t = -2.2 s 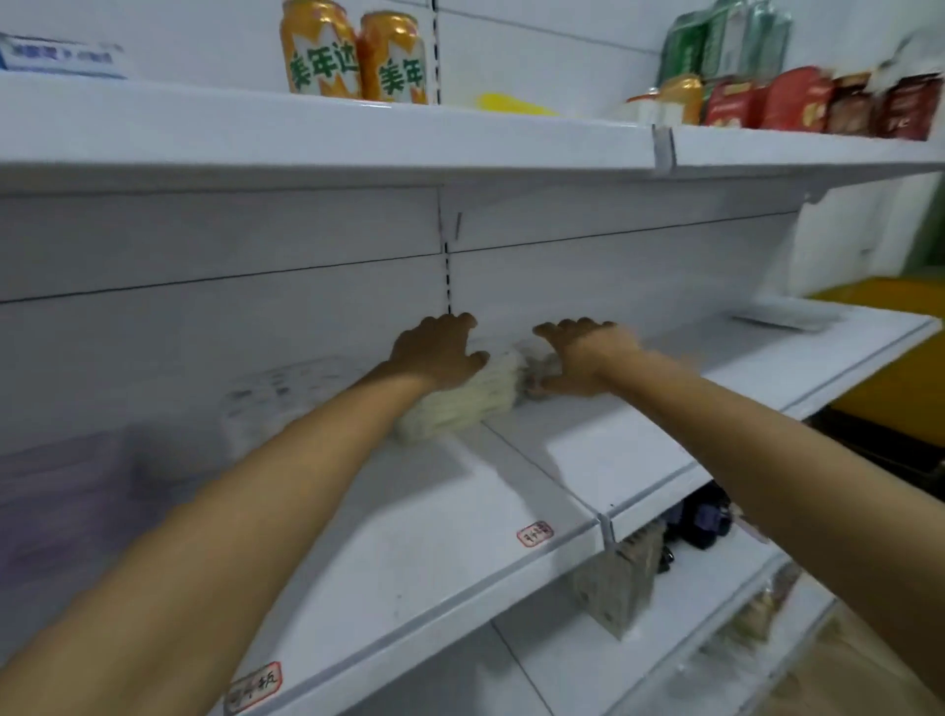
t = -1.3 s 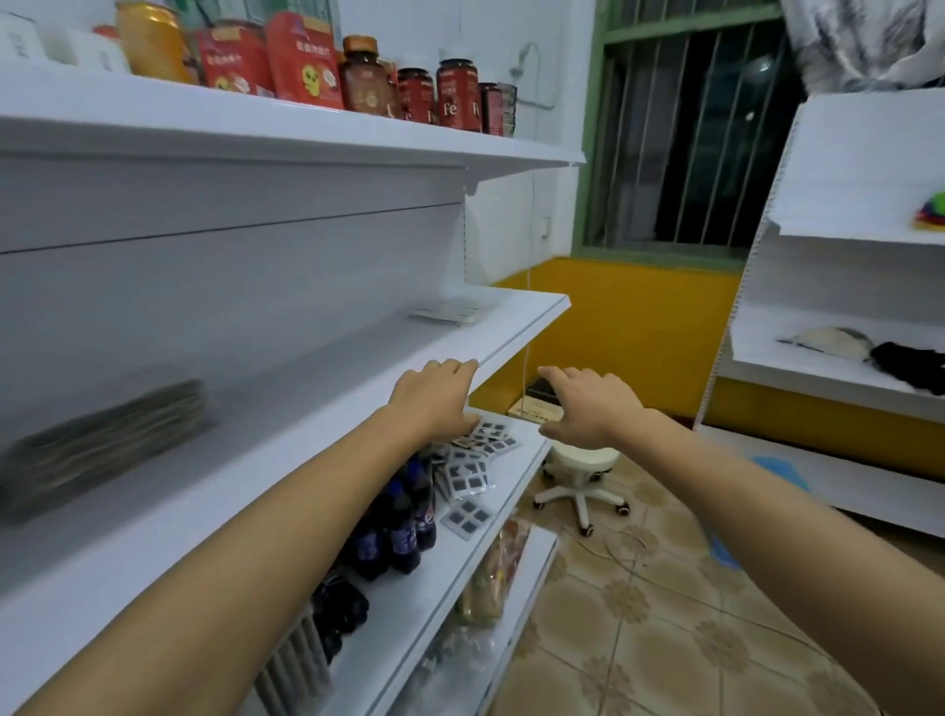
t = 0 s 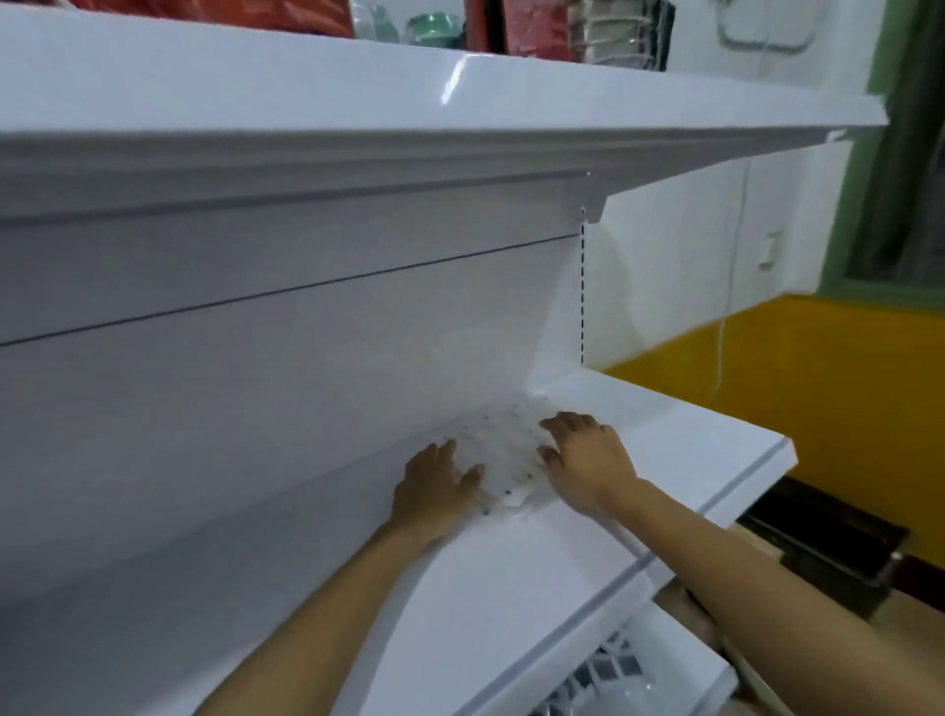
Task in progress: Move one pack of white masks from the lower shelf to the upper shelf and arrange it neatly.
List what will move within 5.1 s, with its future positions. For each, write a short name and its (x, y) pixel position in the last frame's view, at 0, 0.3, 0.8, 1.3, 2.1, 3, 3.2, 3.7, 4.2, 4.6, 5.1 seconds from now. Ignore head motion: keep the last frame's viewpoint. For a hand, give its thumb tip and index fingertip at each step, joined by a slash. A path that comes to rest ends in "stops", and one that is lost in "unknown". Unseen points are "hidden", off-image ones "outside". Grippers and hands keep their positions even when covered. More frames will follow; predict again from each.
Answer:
thin bundle of wrapped white masks: (505, 455) (513, 453) (483, 470) (482, 468) (483, 397) (461, 452) (460, 454) (462, 442) (468, 461) (463, 458) (450, 442)
left hand: (481, 468)/(453, 440) (495, 473)/(466, 446) (453, 461)/(444, 464) (454, 443)/(443, 468) (499, 393)/(470, 382) (444, 476)/(387, 450) (433, 475)/(391, 462) (433, 473)/(392, 494) (456, 471)/(399, 439) (452, 480)/(396, 447) (401, 451)/(369, 448)
right hand: (543, 443)/(543, 419) (543, 402)/(555, 394) (481, 462)/(485, 432) (487, 435)/(485, 443) (528, 375)/(505, 372) (508, 438)/(496, 408) (510, 435)/(497, 416) (509, 416)/(513, 401) (506, 441)/(496, 404) (502, 445)/(503, 419) (498, 449)/(492, 433)

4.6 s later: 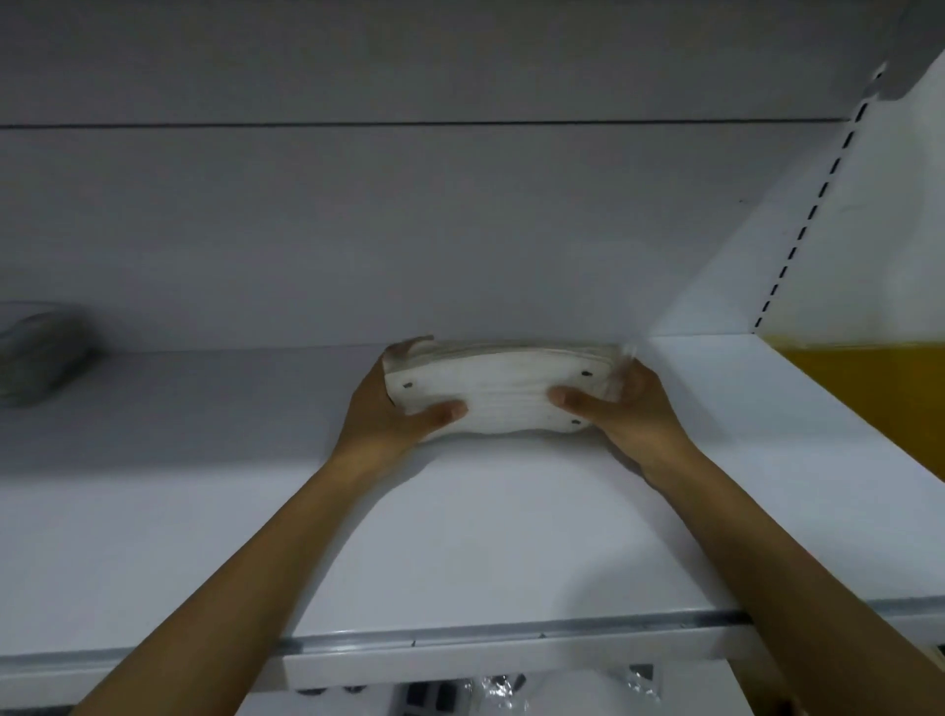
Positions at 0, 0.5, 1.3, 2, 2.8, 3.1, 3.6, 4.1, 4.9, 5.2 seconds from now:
thin bundle of wrapped white masks: (505, 388) (481, 367) hidden hidden outside outside outside outside stops
left hand: (469, 409)/(430, 346) (409, 354)/(389, 337) unknown
right hand: (553, 395)/(574, 364) (530, 398)/(539, 375) unknown

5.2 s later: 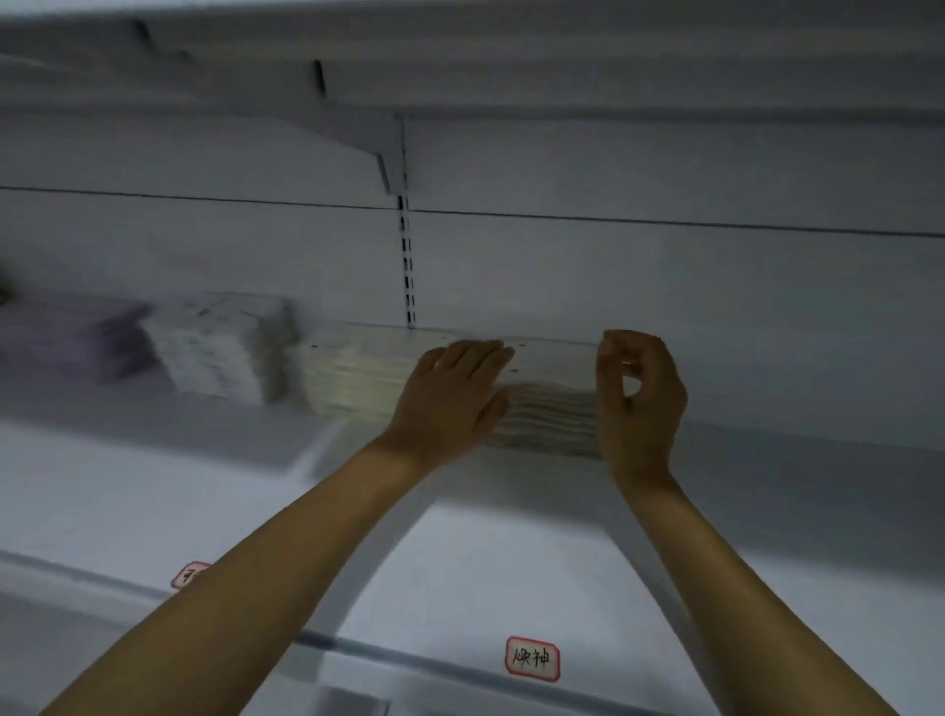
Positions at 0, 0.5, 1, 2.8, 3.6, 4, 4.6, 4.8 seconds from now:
stack of cream masks: (362, 372) (362, 372) (368, 372) (366, 385) (379, 385) (377, 385) (367, 377) (376, 379)
left hand: (501, 387)/(503, 354) (303, 314)/(288, 293) (330, 334)/(326, 359) (289, 403)/(270, 332) (349, 445)/(349, 368) (362, 422)/(363, 357) (364, 430)/(347, 344) (348, 403)/(330, 335)
right hand: (611, 345)/(605, 337) (401, 313)/(446, 306) (409, 364)/(443, 363) (364, 395)/(374, 366) unknown

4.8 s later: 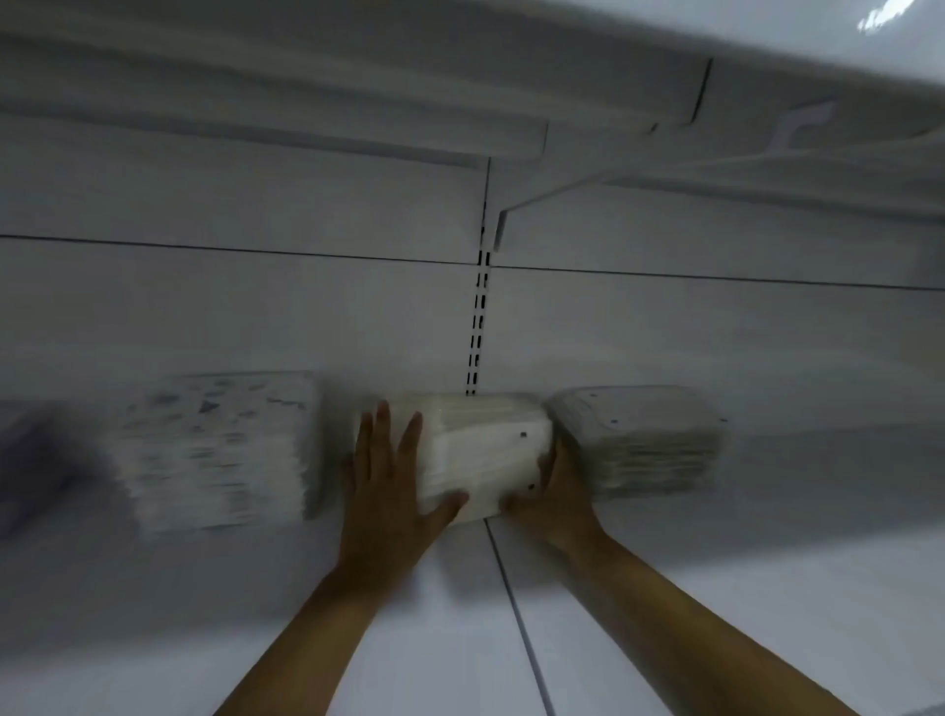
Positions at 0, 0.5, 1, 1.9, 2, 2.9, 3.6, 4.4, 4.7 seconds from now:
stack of cream masks: (465, 455) (468, 459) (457, 473) (462, 458) (461, 458) (459, 463) (456, 460) stops
left hand: (466, 492)/(416, 412) (468, 503)/(412, 406) (461, 480)/(346, 418) (448, 524)/(360, 398) (435, 520)/(368, 404) (455, 497)/(383, 435) (454, 495)/(368, 429) (448, 489)/(354, 422) (456, 487)/(345, 421)
right hand: (490, 502)/(543, 429) (543, 397)/(525, 411) (553, 402)/(528, 416) (488, 520)/(553, 413) (486, 521)/(554, 416) (531, 419)/(524, 414) (534, 421)/(526, 413) (515, 437)/(539, 406) (491, 505)/(491, 467)

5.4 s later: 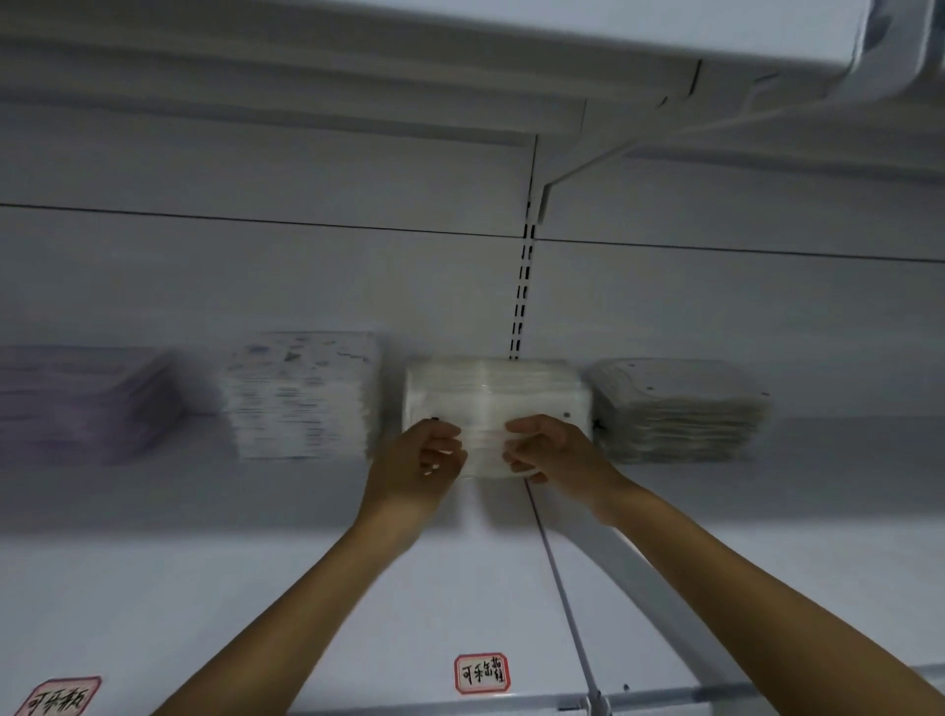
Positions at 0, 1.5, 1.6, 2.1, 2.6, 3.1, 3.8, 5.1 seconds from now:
thick stack of white masks: (679, 409) (700, 409) (686, 410) (685, 406) (684, 406) (708, 396) (702, 424) (713, 431)
left hand: (457, 456)/(461, 437) (641, 421)/(656, 429) (638, 421)/(656, 428) (669, 377)/(648, 405) (666, 375)/(659, 391) (684, 408)/(676, 401) (717, 479)/(703, 391) (715, 452)/(624, 397)
right hand: (507, 446)/(503, 430) (792, 374)/(753, 408) (788, 368)/(746, 408) (743, 363)/(720, 409) (738, 371)/(709, 398) (779, 397)/(741, 386) (779, 444)/(745, 391) (791, 451)/(765, 406)

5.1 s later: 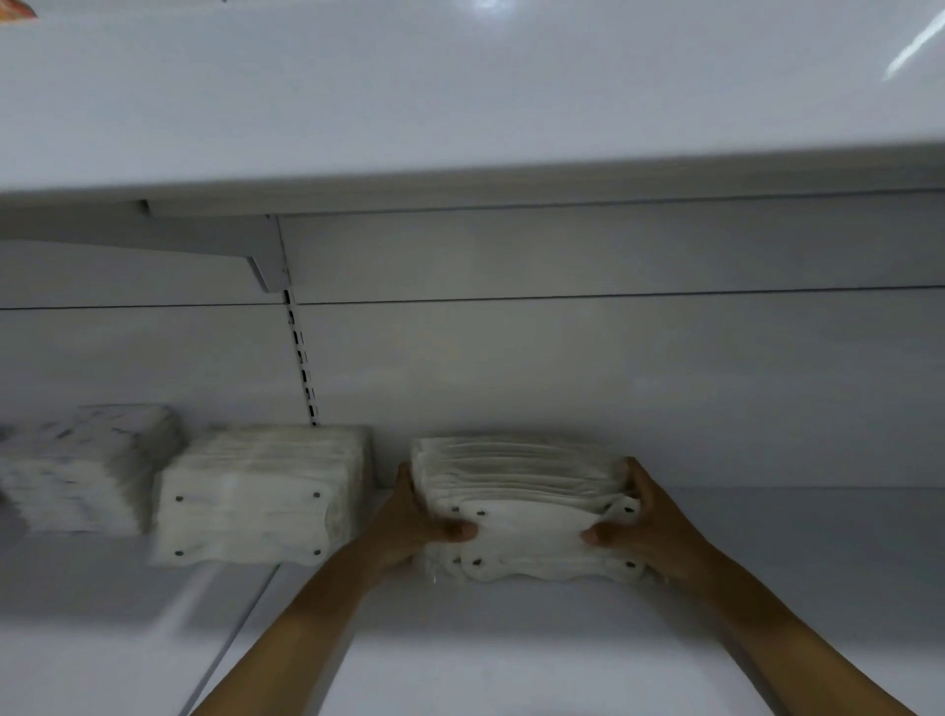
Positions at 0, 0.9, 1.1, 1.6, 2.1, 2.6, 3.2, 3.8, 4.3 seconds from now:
thick stack of white masks: (524, 508) (524, 486) (528, 489) (525, 518) (530, 510) (523, 488) (527, 491) (518, 501) (516, 491)
left hand: (482, 540)/(437, 464) (480, 521)/(460, 460) (476, 527)/(463, 467) (476, 563)/(431, 482) (480, 550)/(423, 451) (479, 513)/(431, 443) (481, 511)/(401, 438) (486, 535)/(408, 453) (493, 502)/(408, 447)
right hand: (585, 540)/(594, 477) (583, 527)/(587, 461) (594, 531)/(585, 467) (588, 555)/(578, 477) (573, 531)/(585, 460) (550, 506)/(581, 444) (564, 490)/(622, 439) (634, 440)/(591, 459) (630, 424)/(610, 461)

